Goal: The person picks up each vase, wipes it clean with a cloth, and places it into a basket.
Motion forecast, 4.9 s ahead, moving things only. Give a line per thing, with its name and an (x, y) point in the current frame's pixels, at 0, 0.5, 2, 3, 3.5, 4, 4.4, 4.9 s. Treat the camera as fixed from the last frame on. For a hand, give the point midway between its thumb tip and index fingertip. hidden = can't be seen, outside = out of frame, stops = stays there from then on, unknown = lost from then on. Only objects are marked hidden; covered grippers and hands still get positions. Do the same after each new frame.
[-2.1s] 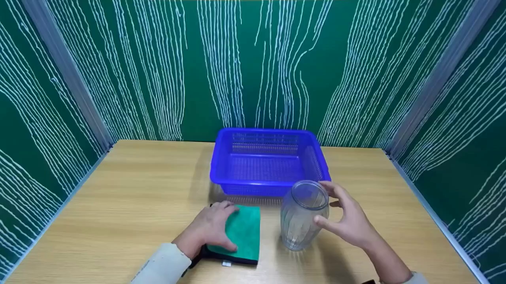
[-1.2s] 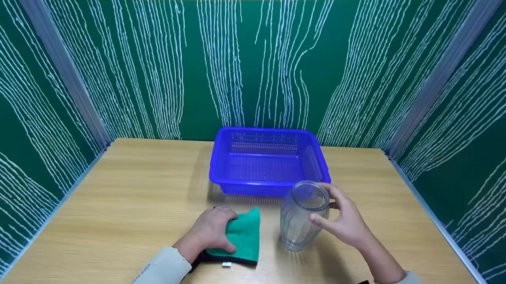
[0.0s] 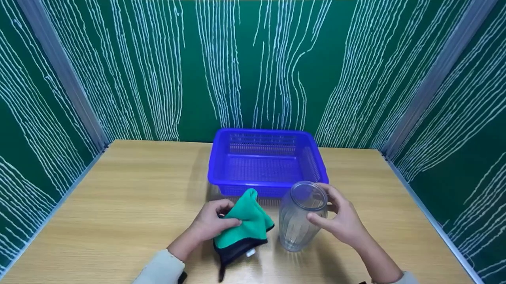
green cloth with black trim: (246, 226) (251, 215) (284, 211) (284, 213) (283, 216) (282, 219) (280, 222) (278, 228)
left hand: (250, 215) (255, 204) (294, 190) (301, 198) (298, 202) (295, 202) (294, 207) (293, 215)

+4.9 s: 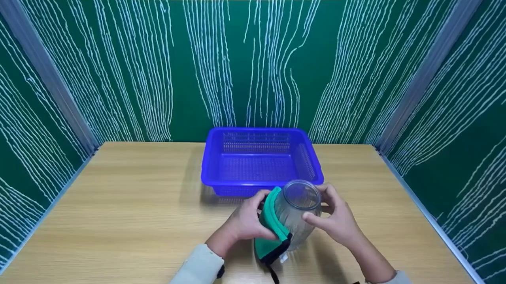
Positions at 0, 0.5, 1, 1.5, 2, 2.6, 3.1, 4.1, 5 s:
green cloth with black trim: (274, 228) (271, 234) (271, 234) (271, 231) (273, 224) (275, 218) (277, 213) (274, 217) (271, 230)
left hand: (288, 214) (288, 222) (288, 221) (287, 215) (289, 208) (294, 197) (298, 193) (292, 204) (288, 219)

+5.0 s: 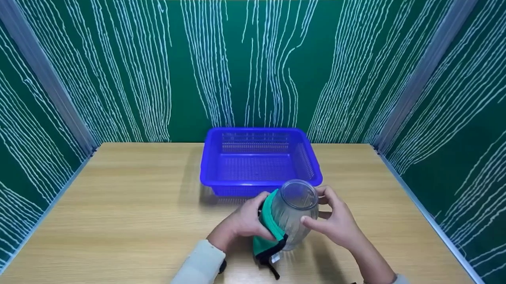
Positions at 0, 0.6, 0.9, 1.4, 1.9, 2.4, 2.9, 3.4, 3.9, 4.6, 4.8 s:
green cloth with black trim: (270, 230) (269, 233) (268, 234) (268, 237) (267, 237) (268, 234) (269, 230) (271, 223) (274, 216) stops
left hand: (287, 218) (288, 222) (288, 224) (289, 228) (288, 230) (288, 225) (288, 215) (288, 208) (291, 200) (294, 192) (295, 195)

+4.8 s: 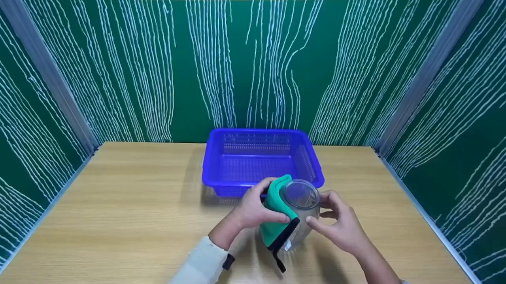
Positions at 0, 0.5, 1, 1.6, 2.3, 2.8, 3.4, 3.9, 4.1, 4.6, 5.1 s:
green cloth with black trim: (277, 215) (276, 215) (275, 219) (271, 232) (267, 240) (266, 240) (269, 235) (271, 228) (273, 223) (276, 216) (278, 214)
left hand: (296, 197) (295, 201) (293, 206) (290, 219) (287, 229) (286, 229) (288, 220) (289, 212) (290, 207) (297, 196) (300, 197)

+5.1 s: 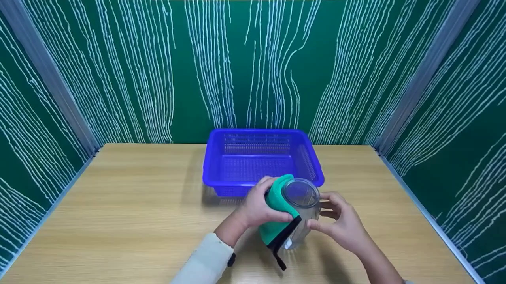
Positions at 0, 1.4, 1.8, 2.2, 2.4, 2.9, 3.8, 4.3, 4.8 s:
green cloth with black trim: (279, 213) (272, 234) (270, 238) (269, 239) (269, 239) (269, 238) (272, 226) (273, 219) (275, 214)
left hand: (301, 195) (291, 221) (291, 225) (291, 226) (290, 227) (290, 225) (289, 211) (291, 202) (295, 196)

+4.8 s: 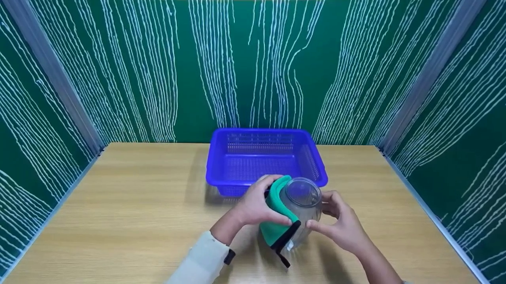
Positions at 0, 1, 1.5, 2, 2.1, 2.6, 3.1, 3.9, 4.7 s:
green cloth with black trim: (278, 214) (277, 224) (273, 234) (271, 239) (271, 239) (270, 239) (270, 235) (274, 227) (278, 211)
left hand: (299, 196) (295, 212) (293, 222) (293, 227) (293, 228) (291, 229) (291, 219) (292, 209) (300, 194)

